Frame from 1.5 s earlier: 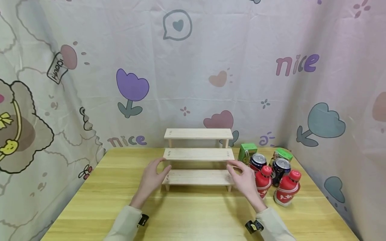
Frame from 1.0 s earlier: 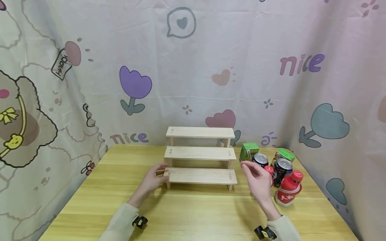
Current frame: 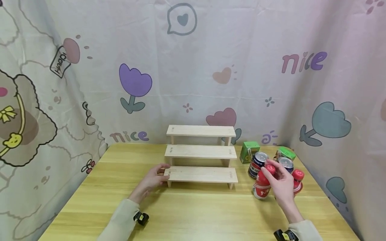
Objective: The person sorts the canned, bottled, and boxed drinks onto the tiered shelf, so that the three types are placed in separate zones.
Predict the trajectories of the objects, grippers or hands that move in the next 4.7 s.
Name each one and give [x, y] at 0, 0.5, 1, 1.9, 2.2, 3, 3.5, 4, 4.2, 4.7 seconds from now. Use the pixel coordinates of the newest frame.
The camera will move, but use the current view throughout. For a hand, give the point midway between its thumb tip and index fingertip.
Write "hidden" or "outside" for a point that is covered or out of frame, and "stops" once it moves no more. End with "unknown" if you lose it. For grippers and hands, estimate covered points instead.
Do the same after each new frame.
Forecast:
red and white drink bottle: [263, 182] [263, 182] [263, 182] [256, 180] [255, 176] [247, 166] [240, 163] [234, 159] [231, 157] [223, 154]
right hand: [264, 166] [260, 173] [258, 177] [254, 173] [254, 168] [246, 159] [239, 155] [231, 151] [228, 149] [219, 146]

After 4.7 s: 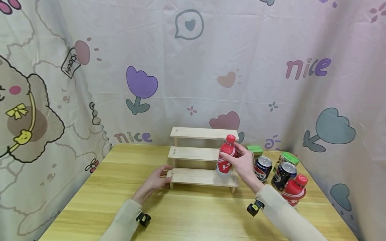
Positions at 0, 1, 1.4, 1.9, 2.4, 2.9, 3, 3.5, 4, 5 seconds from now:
red and white drink bottle: [227, 155] [214, 144] [210, 139] [205, 133] [202, 124] [202, 118] [202, 118] stops
right hand: [222, 148] [209, 137] [204, 132] [199, 125] [196, 116] [197, 110] [197, 110] [196, 110] [194, 109] [195, 112]

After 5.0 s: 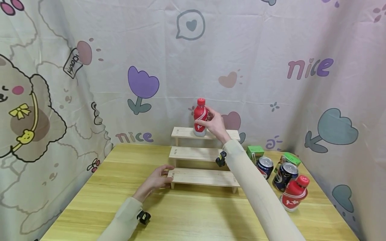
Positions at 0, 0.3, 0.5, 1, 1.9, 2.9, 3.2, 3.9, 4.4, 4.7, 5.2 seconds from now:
right hand: [196, 112] [196, 112] [196, 112] [199, 115] [212, 132] [239, 141] [243, 146] [267, 154] [281, 161] [287, 164] [291, 176]

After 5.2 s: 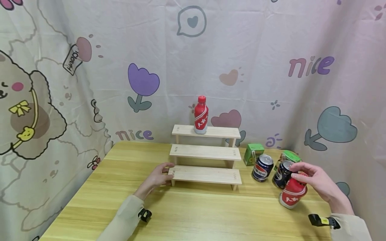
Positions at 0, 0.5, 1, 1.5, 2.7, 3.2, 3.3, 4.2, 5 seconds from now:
red and white drink bottle: [293, 191] [293, 191] [294, 191] [291, 189] [273, 176] [267, 166] [265, 165] [251, 147] [229, 136]
right hand: [291, 174] [292, 182] [292, 187] [292, 185] [273, 168] [269, 159] [268, 157] [249, 140] [227, 127]

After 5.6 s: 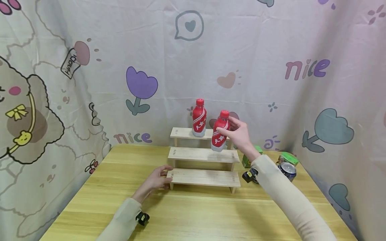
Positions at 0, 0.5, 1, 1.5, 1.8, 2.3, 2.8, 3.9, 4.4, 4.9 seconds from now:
red and white drink bottle: [220, 131] [218, 123] [216, 119] stops
right hand: [218, 122] [215, 115] [212, 110] [210, 110] [209, 111] [209, 110] [209, 110] [219, 115] [222, 124] [229, 133]

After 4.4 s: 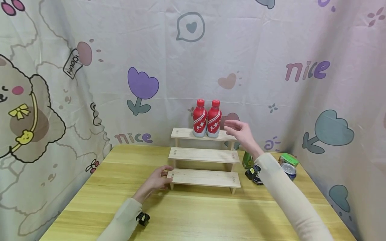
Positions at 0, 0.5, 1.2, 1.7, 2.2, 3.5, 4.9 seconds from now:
dark blue Pepsi can: [258, 175] [258, 175] [258, 175] [258, 175] [259, 172] [256, 173] [254, 159]
right hand: [222, 125] [230, 134] [248, 144] [256, 152] [255, 158] [255, 166] [255, 149]

